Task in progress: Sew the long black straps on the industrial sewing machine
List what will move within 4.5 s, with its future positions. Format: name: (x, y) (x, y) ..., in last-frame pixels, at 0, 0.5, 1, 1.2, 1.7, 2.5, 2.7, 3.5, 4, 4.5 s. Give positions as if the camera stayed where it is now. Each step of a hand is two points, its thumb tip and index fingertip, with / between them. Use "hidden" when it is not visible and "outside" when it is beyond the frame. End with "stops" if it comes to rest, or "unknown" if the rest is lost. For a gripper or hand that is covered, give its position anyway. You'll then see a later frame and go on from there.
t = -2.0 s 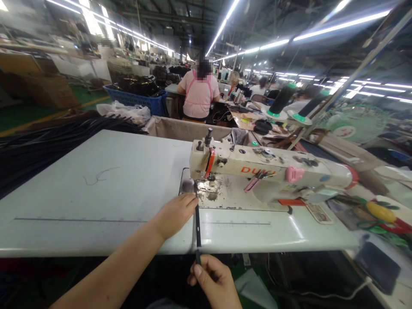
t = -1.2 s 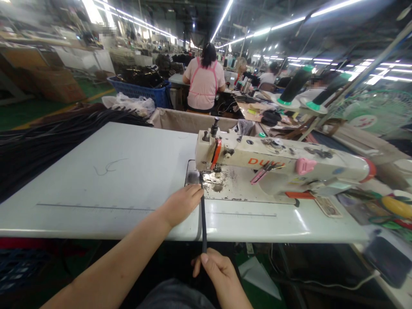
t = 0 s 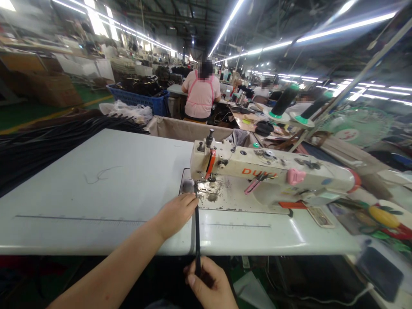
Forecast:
right hand: (188, 275)/(187, 280) (193, 255)/(188, 259) (195, 268)/(187, 293) (195, 269)/(187, 295) (193, 272)/(184, 298) (192, 269)/(185, 269) (192, 268)/(185, 282) (191, 272)/(184, 294) (192, 272)/(183, 298) (187, 280)/(185, 294)

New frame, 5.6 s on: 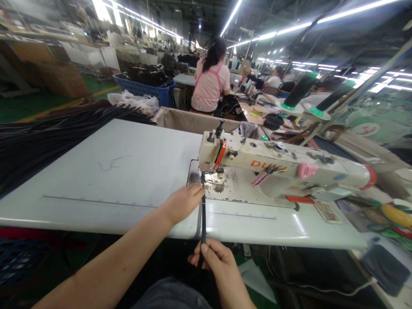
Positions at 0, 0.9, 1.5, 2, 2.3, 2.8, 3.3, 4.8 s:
right hand: (202, 241)/(195, 254) (199, 254)/(190, 273) (198, 252)/(195, 254) (200, 248)/(193, 261) (201, 249)/(194, 266) (200, 250)/(193, 270) (200, 250)/(192, 270) (201, 262)/(197, 279)

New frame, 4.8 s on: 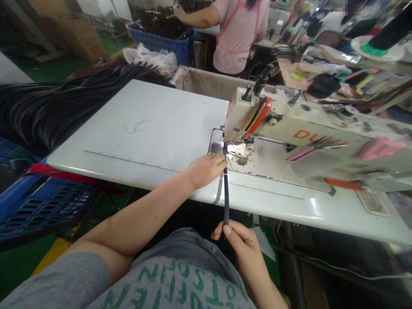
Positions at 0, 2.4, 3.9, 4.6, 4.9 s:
left hand: (222, 167)/(224, 166) (207, 170)/(223, 173) (222, 167)/(228, 165) stops
right hand: (222, 225)/(217, 237) (230, 231)/(216, 235) (218, 216)/(213, 216) (219, 222)/(213, 234) (220, 220)/(212, 235)

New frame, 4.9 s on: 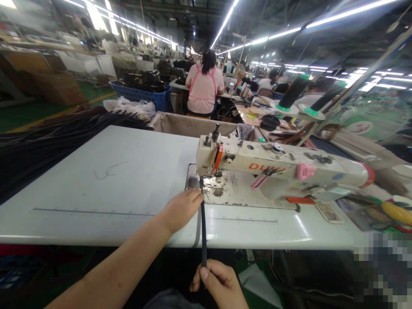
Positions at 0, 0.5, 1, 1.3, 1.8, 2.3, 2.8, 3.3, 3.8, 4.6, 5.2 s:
long black strap: (204, 227) (204, 225) (203, 226) (204, 225) (204, 225) (203, 225) (202, 224) (203, 214) stops

